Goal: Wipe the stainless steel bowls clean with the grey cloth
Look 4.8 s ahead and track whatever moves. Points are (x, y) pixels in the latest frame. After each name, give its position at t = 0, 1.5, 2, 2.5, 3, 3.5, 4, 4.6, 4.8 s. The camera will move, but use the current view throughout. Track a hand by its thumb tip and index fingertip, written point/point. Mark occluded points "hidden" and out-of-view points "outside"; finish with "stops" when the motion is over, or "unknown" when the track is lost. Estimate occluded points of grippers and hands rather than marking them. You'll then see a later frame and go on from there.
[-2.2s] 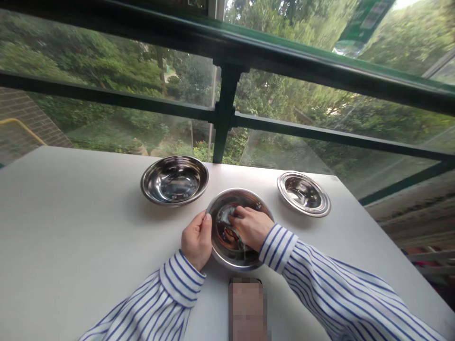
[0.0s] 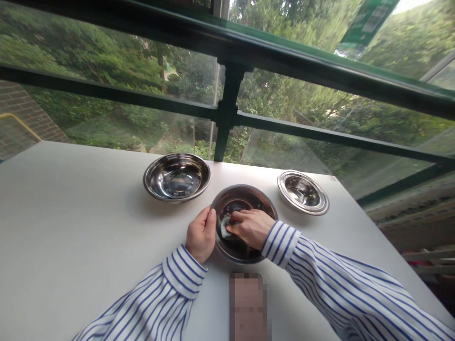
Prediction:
grey cloth: (228, 226) (246, 233) (251, 234) (221, 225) (234, 232) (238, 211) (245, 218) (245, 223) (245, 223)
right hand: (232, 232)/(227, 232) (248, 238)/(249, 242) (252, 234)/(252, 237) (224, 227)/(222, 230) (236, 235)/(233, 238) (234, 205)/(230, 205) (242, 208)/(243, 212) (236, 213)/(236, 215) (242, 213)/(240, 215)

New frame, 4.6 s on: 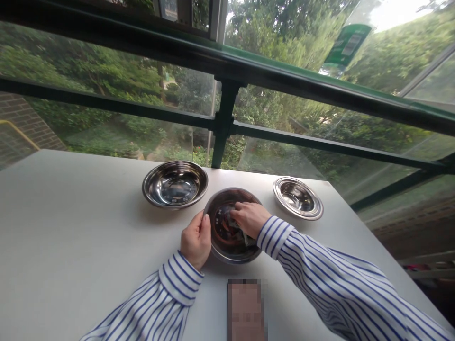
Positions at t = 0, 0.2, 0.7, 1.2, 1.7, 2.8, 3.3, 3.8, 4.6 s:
grey cloth: (242, 229) (242, 228) (239, 222) (231, 219) (247, 230) (238, 244) (231, 219) (219, 234) (231, 241)
right hand: (233, 219)/(232, 221) (238, 219)/(237, 221) (232, 211)/(230, 212) (226, 210)/(225, 211) (238, 216)/(236, 218) (237, 237)/(235, 242) (225, 209)/(223, 210) (218, 230)/(217, 233) (234, 242)/(230, 247)

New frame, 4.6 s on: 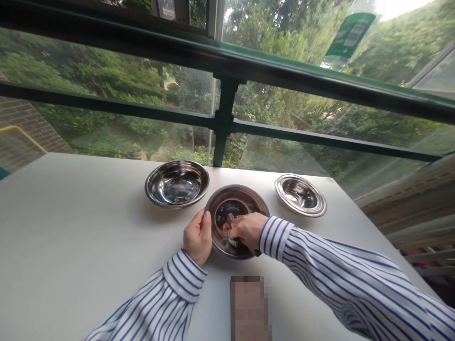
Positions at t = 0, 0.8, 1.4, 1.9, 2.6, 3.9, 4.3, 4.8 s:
grey cloth: (234, 239) (240, 237) (232, 211) (232, 225) (227, 220) (225, 211) (245, 209) (250, 209)
right hand: (237, 239)/(233, 244) (236, 228)/(232, 230) (248, 207)/(235, 200) (238, 236)/(227, 223) (234, 225)/(214, 214) (229, 207)/(218, 203) (246, 201)/(238, 200) (252, 202)/(246, 202)

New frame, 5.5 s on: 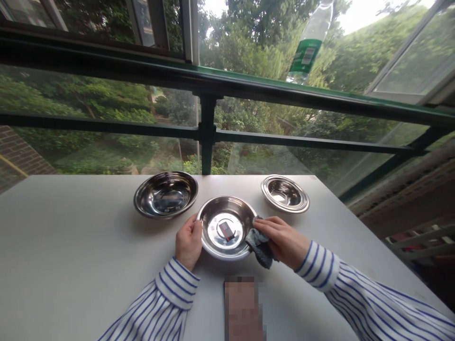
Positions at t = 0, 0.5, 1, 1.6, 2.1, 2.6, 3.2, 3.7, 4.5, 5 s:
medium stainless steel bowl with a sticker inside: (228, 228) (228, 227) (226, 224) (228, 219) (228, 216) stops
grey cloth: (260, 245) (252, 260) (237, 262) (222, 257) (205, 233) (213, 249) (263, 247) (266, 258) (260, 246) (269, 230)
left hand: (202, 220)/(205, 214) (201, 221)/(204, 216) (204, 226)/(201, 222) (207, 230)/(208, 218) (198, 222)/(207, 219) (197, 220)/(208, 216) (201, 223)/(195, 218) (270, 258)/(253, 225) (258, 220)/(253, 222) (273, 221)/(262, 212)
right hand: (269, 242)/(249, 229) (254, 255)/(236, 244) (249, 253)/(231, 243) (232, 249)/(215, 236) (209, 220)/(197, 217) (212, 239)/(202, 239) (268, 232)/(260, 225) (273, 225)/(276, 235) (284, 242)/(285, 216) (286, 242)/(275, 237)

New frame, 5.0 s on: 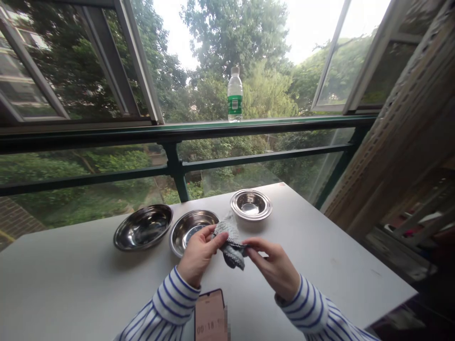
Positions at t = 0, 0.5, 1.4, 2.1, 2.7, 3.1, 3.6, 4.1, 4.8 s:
grey cloth: (231, 242) (246, 240) (240, 248) (243, 238) (257, 258) (250, 265) (237, 264) (246, 259) (246, 242)
left hand: (228, 232)/(226, 226) (222, 237)/(218, 227) (241, 232)/(246, 230) (220, 241)/(218, 228) (222, 251)/(223, 245) (239, 266)/(240, 262) (243, 241)/(243, 236) (237, 249)/(235, 227) (212, 251)/(212, 240)
right hand: (247, 249)/(240, 247) (261, 208)/(258, 210) (240, 244)/(239, 243) (280, 231)/(274, 217) (287, 219)/(288, 221) (253, 220)/(252, 221) (253, 241)/(248, 221) (250, 249)/(243, 246) (247, 227)/(241, 226)

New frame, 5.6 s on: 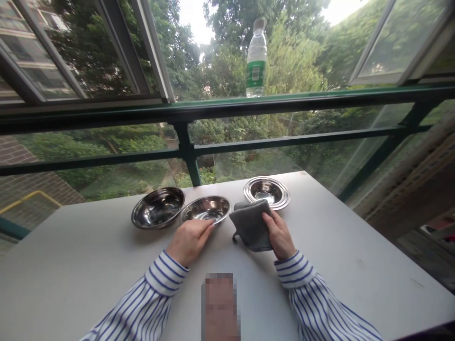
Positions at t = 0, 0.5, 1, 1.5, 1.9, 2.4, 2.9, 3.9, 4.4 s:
medium stainless steel bowl with a sticker inside: (206, 213) (202, 212) (213, 215) (206, 226) (207, 218) (199, 210) (202, 214) (199, 216) (197, 219)
grey cloth: (253, 225) (252, 225) (230, 207) (223, 222) (222, 216) (212, 211) stops
left hand: (213, 228)/(216, 223) (199, 194)/(200, 199) (201, 210)/(207, 209) (196, 230)/(203, 223) (199, 215)/(205, 210) (192, 207)/(198, 202) (196, 209)/(203, 205) (196, 206)/(202, 206) (197, 206)/(202, 208)
right hand: (263, 212)/(256, 208) (262, 211)/(255, 207) (226, 223)/(223, 205) (211, 244)/(205, 222) (211, 229)/(205, 214) (210, 214)/(205, 196) (211, 213)/(204, 196) (204, 224)/(196, 207) (205, 219)/(198, 203)

